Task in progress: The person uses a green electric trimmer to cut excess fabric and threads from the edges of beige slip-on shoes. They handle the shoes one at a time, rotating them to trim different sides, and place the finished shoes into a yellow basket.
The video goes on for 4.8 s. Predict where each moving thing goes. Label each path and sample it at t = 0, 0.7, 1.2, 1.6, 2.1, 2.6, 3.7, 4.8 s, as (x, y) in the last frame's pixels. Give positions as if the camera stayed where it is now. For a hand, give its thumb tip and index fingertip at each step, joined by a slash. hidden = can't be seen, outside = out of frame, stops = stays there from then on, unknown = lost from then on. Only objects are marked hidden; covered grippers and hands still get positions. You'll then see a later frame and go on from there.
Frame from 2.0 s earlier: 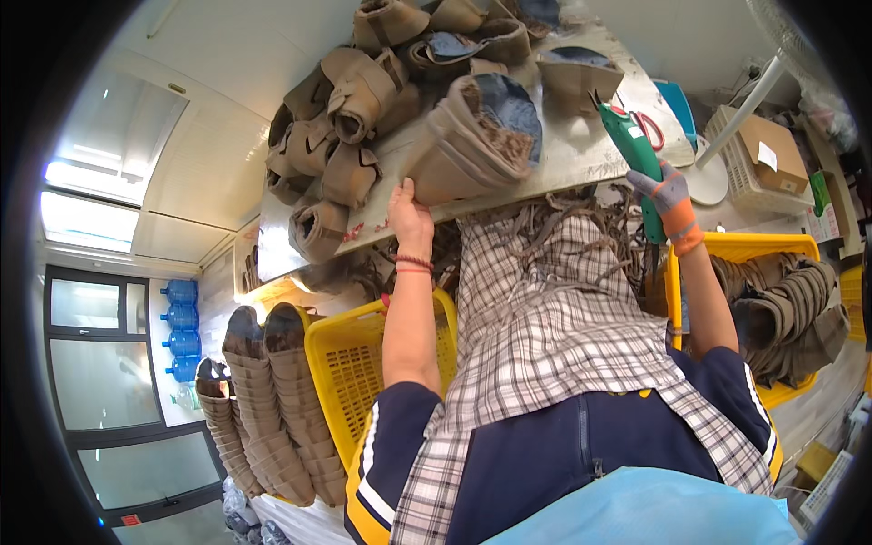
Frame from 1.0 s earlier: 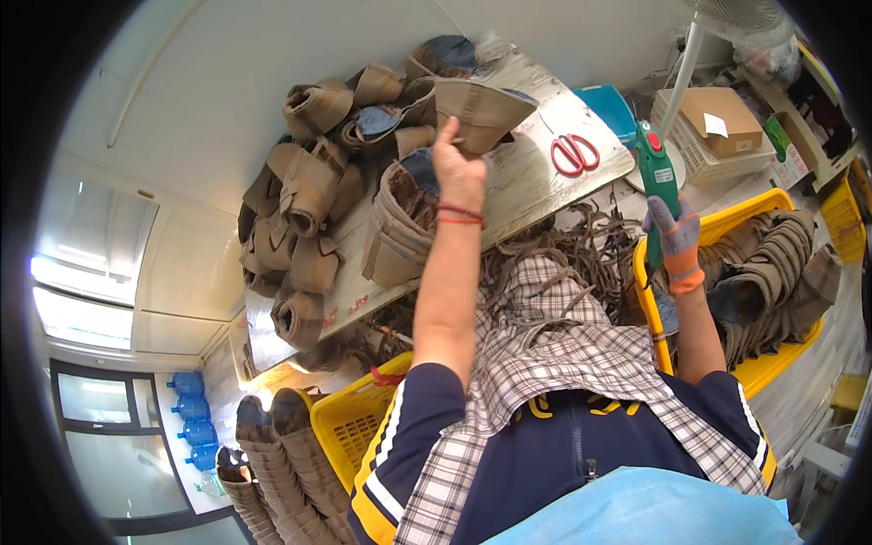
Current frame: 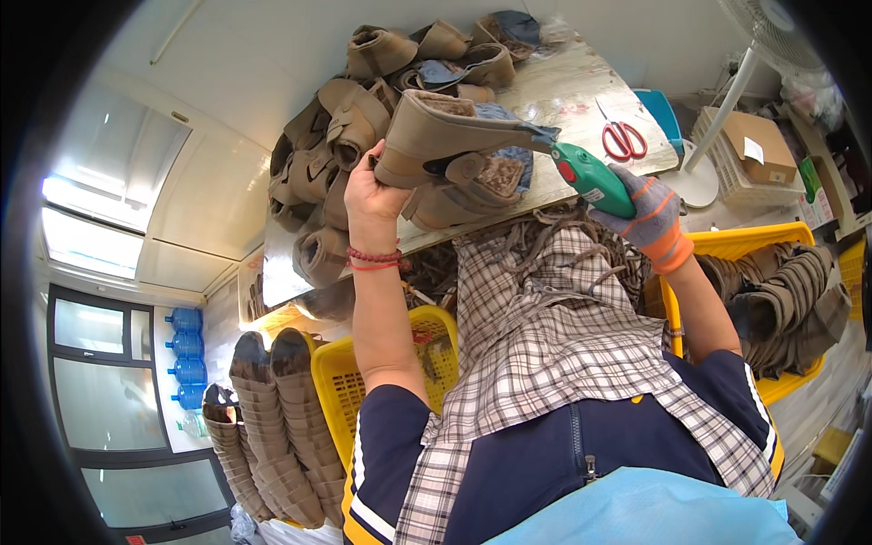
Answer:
green electric trimmer: (593, 180) (584, 181) (569, 171) (570, 156) (593, 143) (668, 138) (627, 186) (661, 188)
beige shoe upper: (443, 136) (471, 125) (469, 106) (464, 91) (488, 94) (375, 69) (344, 37) (344, 37)
beige shoe upper: (491, 150) (491, 150) (491, 150) (491, 150) (491, 150) (491, 150) (485, 149) (573, 139)
left hand: (376, 145)/(388, 132) (406, 129)/(426, 111) (447, 157)/(441, 122) (484, 171)/(481, 150) (495, 195)/(508, 166) (387, 123)/(365, 106) (477, 158)/(480, 153) (520, 130)/(517, 142)
right hand: (596, 213)/(613, 168) (587, 219)/(600, 168) (570, 216)/(582, 169) (568, 200)/(580, 164) (592, 178)/(590, 167) (667, 158)/(659, 165) (614, 218)/(624, 213) (646, 209)/(653, 211)

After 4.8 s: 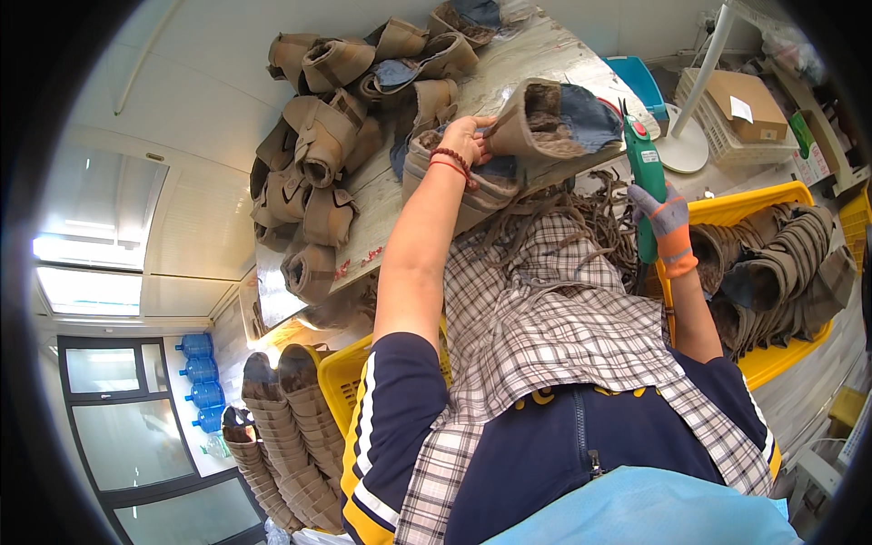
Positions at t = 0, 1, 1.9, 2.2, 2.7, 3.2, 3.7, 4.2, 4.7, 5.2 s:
green electric trimmer: (644, 163) (603, 150) (591, 161) (579, 158) (560, 152) (565, 136) (590, 112) (654, 131) (652, 153) (646, 159)
beige shoe upper: (548, 120) (434, 116) (462, 122) (467, 114) (459, 104) (450, 76) (489, 83) (313, 73) (258, 185) (266, 186)
beige shoe upper: (477, 195) (477, 195) (477, 195) (477, 195) (477, 195) (477, 195) (477, 195) (477, 195) (477, 195) (439, 199)
left hand: (492, 118)/(490, 130) (373, 122)/(387, 109) (407, 127)/(423, 115) (412, 124)/(429, 104) (429, 129)/(436, 104) (484, 148)/(474, 125) (495, 171)/(494, 148) (327, 127)/(301, 117) (271, 182)/(263, 195) (409, 223)/(413, 223)
right hand: (630, 188)/(638, 188) (611, 185)/(625, 136) (600, 194)/(608, 143) (586, 193)/(599, 141) (567, 196)/(575, 148) (566, 176)/(575, 146) (598, 135)/(594, 149) (662, 152)/(656, 167) (662, 173)/(659, 189) (653, 182)/(650, 194)

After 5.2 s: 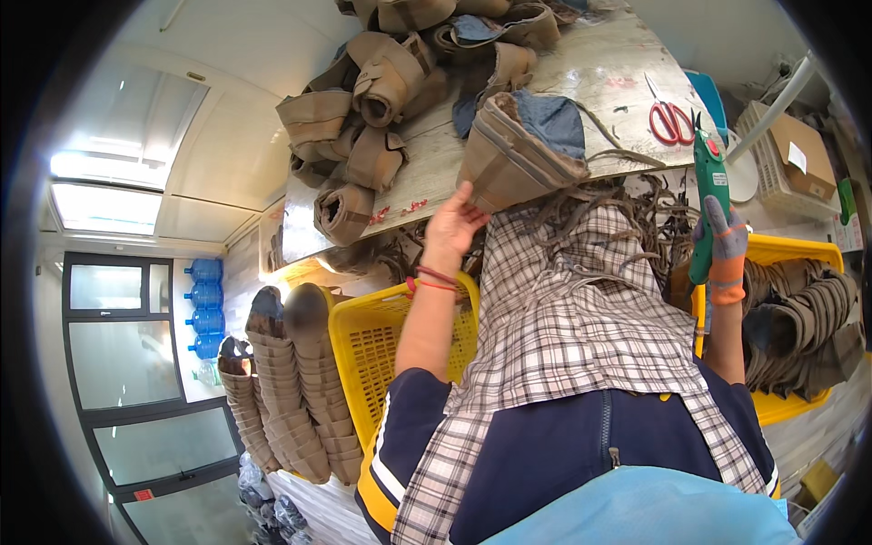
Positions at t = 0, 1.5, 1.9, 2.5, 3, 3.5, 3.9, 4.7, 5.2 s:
green electric trimmer: (710, 177) (710, 188) (709, 187) (704, 185) (681, 159) (648, 158) (640, 157) (635, 137) (635, 120)
beige shoe upper: (512, 161) (606, 100) (604, 86) (576, 49) (499, 28) (494, 70) (514, 73) (543, 34) (549, 30)
beige shoe upper: (540, 135) hidden (659, 101) (658, 114) stops
left hand: (459, 181)/(463, 183) (587, 112)/(556, 108) (581, 89)/(586, 86) (545, 46)/(550, 43) (371, 26)/(409, 8) (388, 70)/(404, 59) (408, 73)/(434, 59) (459, 79)/(463, 40) (525, 121)/(527, 97)
right hand: (712, 201)/(705, 211) (705, 206)/(702, 211) (704, 204)/(700, 212) (698, 202)/(694, 208) (669, 191)/(693, 158) (650, 194)/(676, 148) (637, 195)/(664, 145) (629, 184)/(649, 129) (628, 169)/(643, 125)

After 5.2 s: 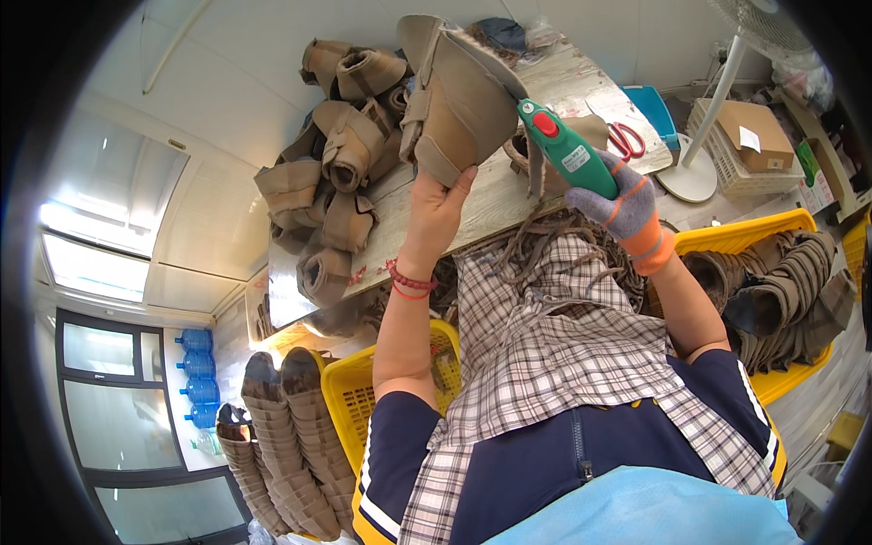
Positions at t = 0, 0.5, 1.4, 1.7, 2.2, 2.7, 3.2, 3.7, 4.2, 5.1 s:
green electric trimmer: (568, 151) (579, 142) (656, 153) (679, 172) (679, 183) (639, 174) (606, 188) (594, 192) (593, 191) (577, 172)
beige shoe upper: (456, 101) (465, 99) (285, 138) (305, 142) stops
beige shoe upper: (578, 139) (578, 139) (578, 139) (578, 139) (560, 149) (491, 128) (455, 157) (468, 159) (478, 156) (485, 127)
left hand: (470, 173)/(470, 150) (472, 199)/(483, 177) (294, 141)/(289, 140) (370, 155)/(358, 155) (562, 180)/(532, 170) (410, 135)/(439, 118) (393, 153)/(409, 142) (412, 154)/(428, 144) (421, 149)/(440, 138) (489, 167)/(474, 131)
right hand: (568, 198)/(578, 154) (581, 178)/(582, 165) (670, 176)/(661, 186) (682, 188)/(677, 203) (680, 201)/(674, 215) (634, 206)/(648, 178) (614, 218)/(626, 169) (602, 224)/(614, 174) (600, 225)/(608, 174) (578, 212)/(586, 167)

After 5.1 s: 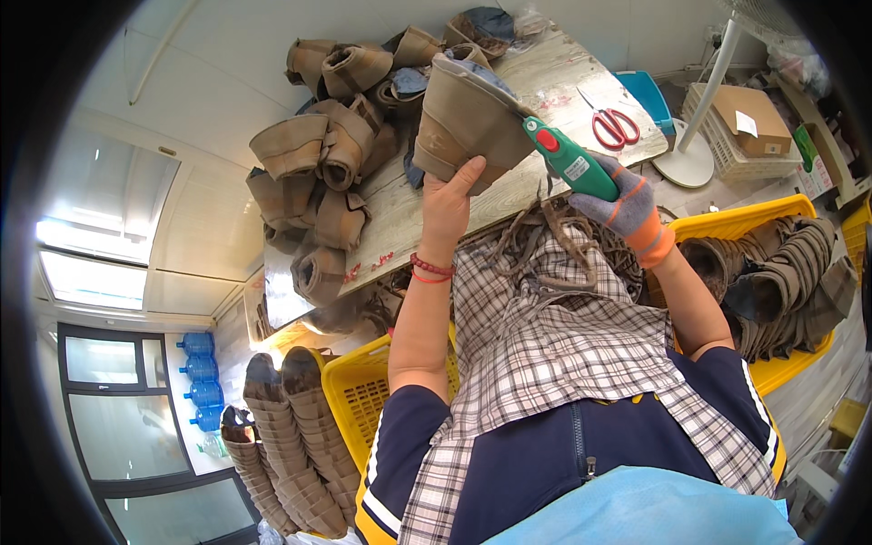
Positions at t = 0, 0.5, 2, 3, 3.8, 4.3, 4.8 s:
green electric trimmer: (570, 162) (572, 149) (612, 147) (642, 129) (559, 113) stops
beige shoe upper: (470, 120) (465, 108) (285, 66) (269, 118) stops
left hand: (478, 160)/(462, 123) (486, 191)/(485, 176) (292, 104)/(267, 95) (617, 292)/(639, 267) (447, 207)/(439, 194) (435, 209)/(430, 197) (465, 193)/(464, 180)
right hand: (572, 203)/(579, 156) (574, 187)/(582, 162) (605, 157)/(610, 159) (635, 144)/(644, 130) (674, 210)/(688, 196) (785, 310)/(813, 292) (797, 324)/(800, 292)

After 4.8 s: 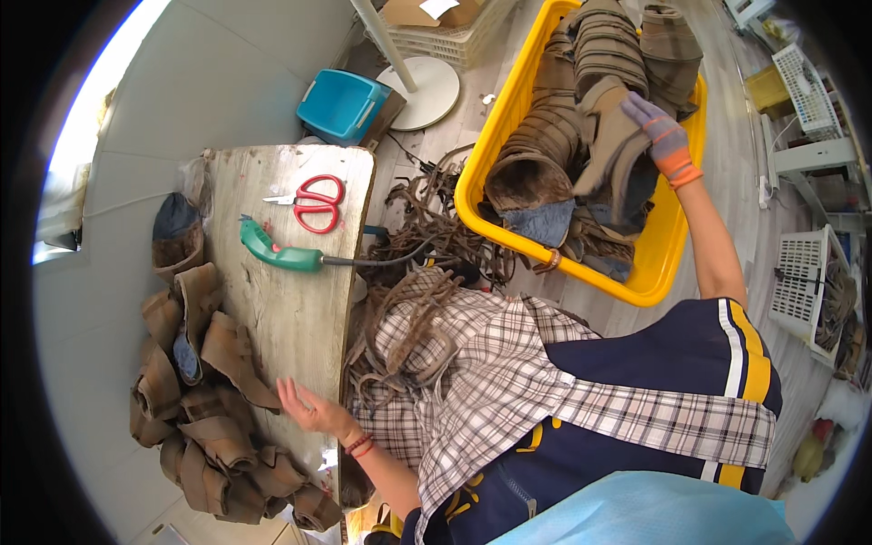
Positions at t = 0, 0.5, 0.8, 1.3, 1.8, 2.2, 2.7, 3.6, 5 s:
green electric trimmer: (278, 252) (278, 252) (278, 252) (278, 252) (278, 252) (278, 252) (278, 252) (339, 371) (346, 425)
short stack of beige shoe uppers: (616, 143) (482, 269) (459, 262) (462, 273) (374, 319) (319, 384) (299, 445) (325, 467) (299, 485)
long stack of beige shoe uppers: (606, 44) (606, 44) (605, 48) (597, 47) (573, 112) (517, 183) (493, 212) stops
left hand: (301, 388)/(291, 378) (425, 299)/(435, 267) (391, 340)/(396, 305) (396, 349)/(402, 316) (329, 437)/(331, 395) (312, 460)/(304, 428) (314, 479)/(299, 453) (321, 510)/(311, 498) (318, 516)/(300, 493)
right hand: (645, 126)/(618, 101) (495, 275)/(465, 275) (623, 66)/(614, 77) (614, 68)/(609, 75) (638, 135)/(622, 116) (574, 167)/(565, 159) (331, 230)/(321, 203) (374, 367)/(339, 335) (386, 414)/(342, 393)

